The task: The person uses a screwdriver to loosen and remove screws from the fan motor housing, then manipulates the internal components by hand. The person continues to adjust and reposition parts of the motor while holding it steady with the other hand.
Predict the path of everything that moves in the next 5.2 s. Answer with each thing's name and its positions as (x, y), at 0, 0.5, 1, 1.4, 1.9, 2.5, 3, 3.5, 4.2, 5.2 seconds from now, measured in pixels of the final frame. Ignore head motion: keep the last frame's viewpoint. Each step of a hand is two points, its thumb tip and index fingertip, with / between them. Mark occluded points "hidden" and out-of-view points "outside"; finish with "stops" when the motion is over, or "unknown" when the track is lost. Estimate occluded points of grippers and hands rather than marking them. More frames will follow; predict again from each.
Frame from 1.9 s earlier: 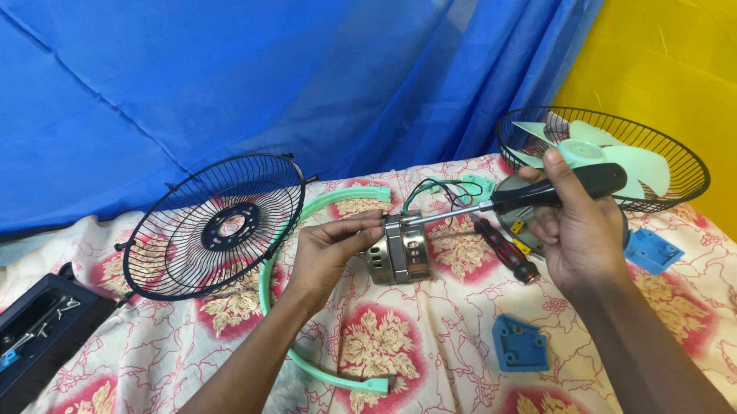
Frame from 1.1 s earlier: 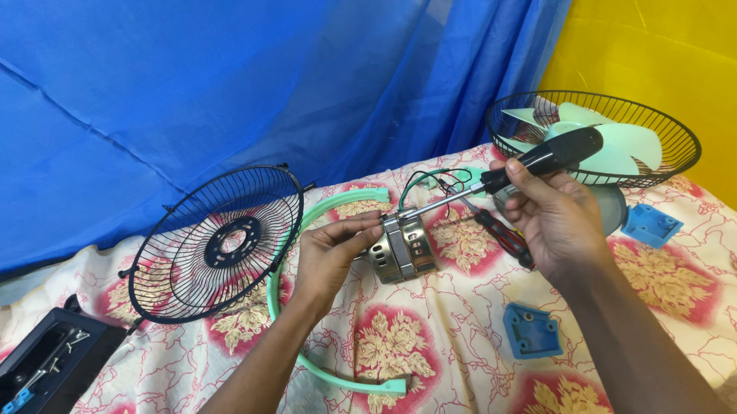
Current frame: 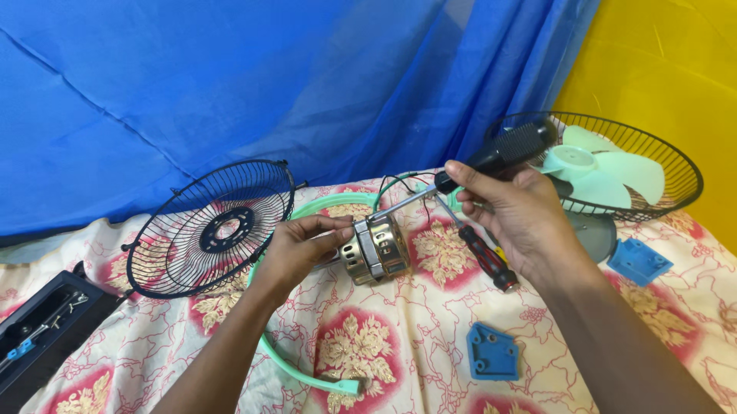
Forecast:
black-handled screwdriver: (466, 170) (467, 169) (470, 175) (469, 174) (462, 175) (466, 177) (463, 165) (453, 156) (459, 171) (455, 170)
left hand: (344, 234)/(349, 230) (346, 239)/(349, 231) (345, 238)/(349, 233) (341, 228)/(349, 227) (340, 234)/(342, 224) (344, 243)/(348, 224) (360, 276)/(345, 217) (364, 274)/(345, 212) (358, 280)/(353, 217) (349, 283)/(346, 227)
right hand: (457, 172)/(470, 173) (462, 168)/(465, 169) (479, 175)/(469, 174) (469, 169)/(468, 173) (466, 171)/(463, 175) (464, 173)/(464, 172) (470, 165)/(469, 163) (460, 154)/(458, 150) (463, 168)/(470, 168) (457, 169)/(459, 165)

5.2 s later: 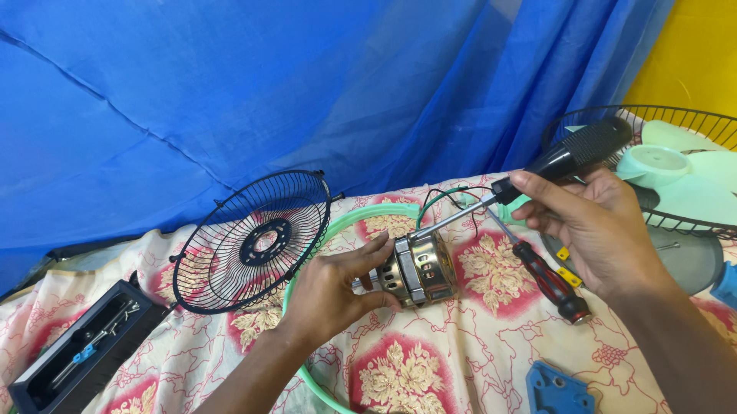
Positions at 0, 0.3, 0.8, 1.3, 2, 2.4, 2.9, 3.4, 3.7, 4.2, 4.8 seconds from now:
left hand: (395, 306)/(393, 244) (390, 313)/(368, 204) (399, 304)/(396, 230) (404, 300)/(396, 226) (409, 298)/(378, 214) (404, 302)/(391, 234) (407, 305)/(391, 234) (400, 306)/(393, 235) (398, 306)/(393, 235) stops
right hand: (526, 179)/(529, 174) (526, 178)/(551, 135) (530, 183)/(530, 179) (510, 160)/(514, 161) (508, 182)/(515, 176) (513, 179)/(527, 177) (522, 179)/(529, 175) (513, 189)/(514, 179) (525, 182)/(525, 181) (528, 199)/(527, 193) (529, 192)/(528, 191)

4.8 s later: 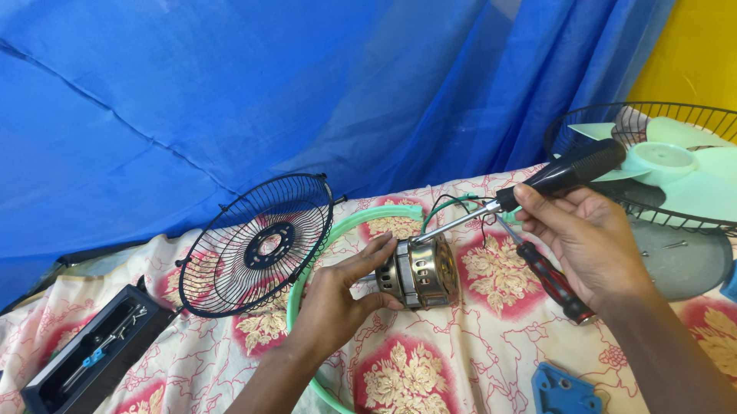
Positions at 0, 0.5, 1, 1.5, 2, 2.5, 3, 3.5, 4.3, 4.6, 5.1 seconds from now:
black-handled screwdriver: (525, 190) (525, 189) (528, 177) (538, 216) (536, 205) (537, 212) (537, 214) (540, 203) (546, 217) (545, 213) (554, 232)
left hand: (396, 309)/(394, 239) (393, 308)/(395, 241) (398, 312)/(407, 245) (393, 305)/(396, 240) (391, 302)/(399, 235) (403, 306)/(397, 232) (404, 306)/(396, 240) (403, 305)/(398, 228) (406, 292)/(402, 228) (403, 301)/(415, 233) (418, 227)/(412, 219)
right hand: (531, 195)/(530, 194) (526, 198)/(527, 187) (508, 179)/(515, 182) (541, 218)/(529, 204) (535, 213)/(539, 198) (528, 220)/(530, 202) (527, 217)/(532, 205) (540, 213)/(534, 195) (534, 228)/(554, 200) (545, 221)/(550, 192) (552, 241)/(552, 220)

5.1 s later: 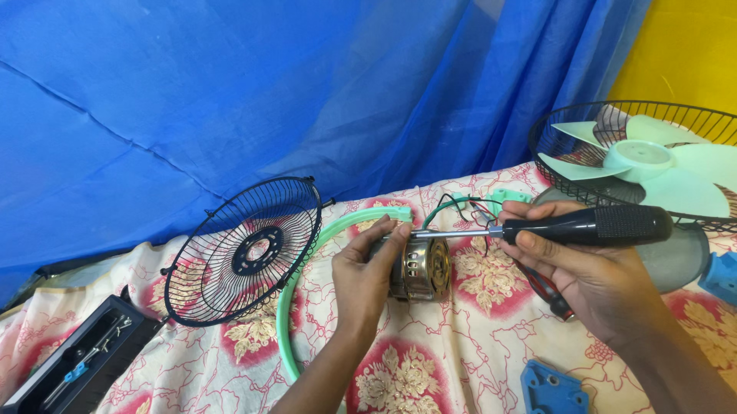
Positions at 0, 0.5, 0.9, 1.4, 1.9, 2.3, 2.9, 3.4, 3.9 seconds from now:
black-handled screwdriver: (538, 229) (532, 212) (538, 219) (547, 226) (555, 236) (533, 255) (511, 276) (510, 273) (502, 280)
metal fan motor with wires: (417, 268) (414, 265) (417, 274) (421, 256) (429, 246) (430, 244) (423, 253) stops
left hand: (405, 226)/(399, 218) (405, 241)/(394, 236) (409, 251)/(392, 244) (447, 273)/(390, 226) (445, 279)/(412, 211) (460, 276)/(419, 213) (432, 282)/(412, 217) (435, 283)/(414, 216) (422, 278)/(411, 216)
right hand: (536, 237)/(536, 216) (525, 210)/(522, 196) (538, 233)/(535, 195) (553, 227)/(546, 206) (594, 243)/(588, 230) (563, 297)/(544, 267) (543, 315)/(539, 277) (526, 315)/(525, 276) (507, 300)/(504, 277)

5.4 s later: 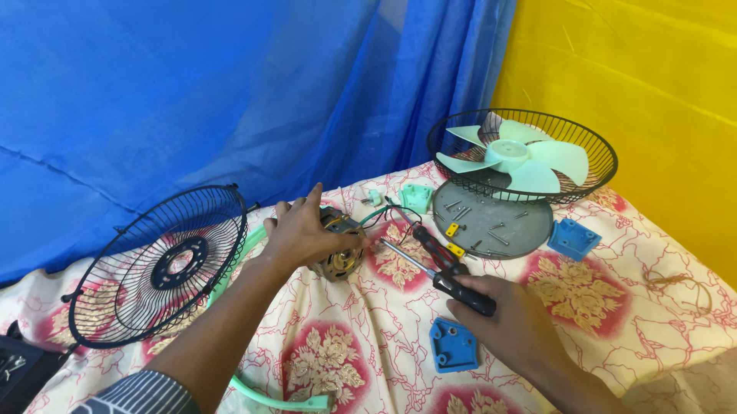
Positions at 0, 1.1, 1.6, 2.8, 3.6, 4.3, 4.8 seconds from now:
metal fan motor with wires: (336, 245) (331, 252) (336, 255) (340, 259) (334, 257) (344, 263) (342, 265)
left hand: (363, 246)/(315, 186) (366, 273)/(300, 218) (317, 248)/(302, 222) (345, 244)/(335, 209) (347, 278)/(342, 220) (353, 268)/(354, 247) (353, 268)/(355, 251)
right hand: (451, 305)/(457, 277) (479, 221)/(458, 210) (476, 219)/(464, 211) (370, 240)/(358, 215) (359, 264)/(350, 237) (480, 221)/(477, 213) (471, 217)/(461, 212)

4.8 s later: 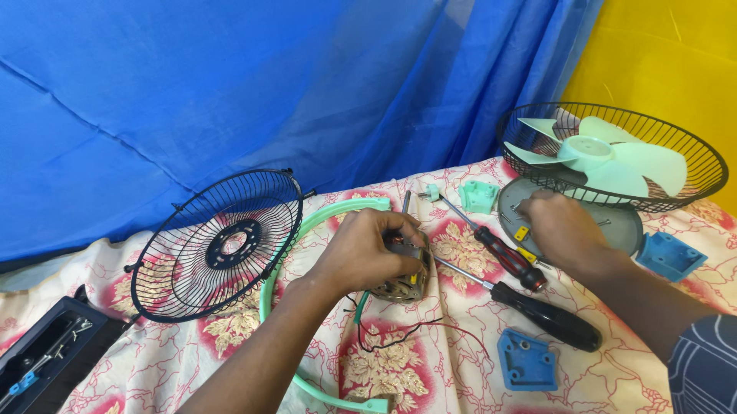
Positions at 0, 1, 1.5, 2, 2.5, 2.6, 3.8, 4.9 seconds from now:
left hand: (416, 269)/(417, 250) (410, 279)/(405, 216) (407, 276)/(404, 216) (410, 277)/(408, 221) (412, 277)/(411, 222) stops
right hand: (538, 224)/(526, 217) (423, 246)/(431, 229) (422, 240)/(430, 232) (426, 244)/(438, 217) (429, 247)/(441, 222) (426, 247)/(438, 222) (427, 246)/(438, 224) (422, 244)/(441, 213)

